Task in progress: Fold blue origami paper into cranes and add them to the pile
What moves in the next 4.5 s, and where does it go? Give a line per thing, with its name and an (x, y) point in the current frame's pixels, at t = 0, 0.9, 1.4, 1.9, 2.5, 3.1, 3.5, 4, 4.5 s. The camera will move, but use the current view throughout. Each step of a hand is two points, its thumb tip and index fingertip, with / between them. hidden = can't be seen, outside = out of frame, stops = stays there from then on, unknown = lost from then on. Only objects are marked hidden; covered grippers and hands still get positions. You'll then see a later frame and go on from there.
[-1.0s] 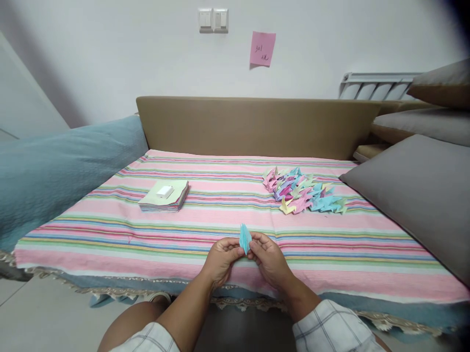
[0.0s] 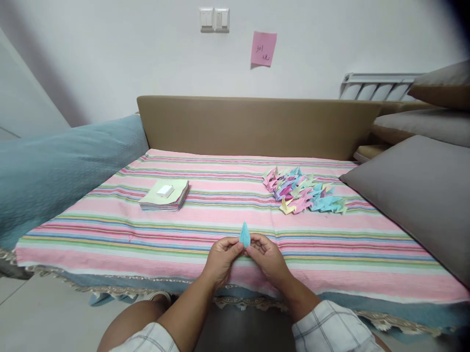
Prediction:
folded blue origami paper: (245, 236) (246, 237) (243, 243) (246, 254) (247, 256) (247, 257) (247, 256) (244, 252) (242, 248)
left hand: (244, 246)/(243, 241) (246, 245)/(238, 237) (245, 248)/(245, 251) (247, 254)/(248, 258) (249, 255)/(248, 261) (254, 262)/(255, 255) (254, 259)/(253, 252) (250, 253)/(251, 251) (248, 250)/(248, 250)
right hand: (246, 248)/(245, 240) (246, 246)/(245, 243) (244, 254)/(249, 247) (252, 248)/(249, 239) (255, 251)/(249, 243) (254, 253)/(254, 256) (254, 252)/(254, 257) (254, 253)/(247, 250) (249, 252)/(250, 249)

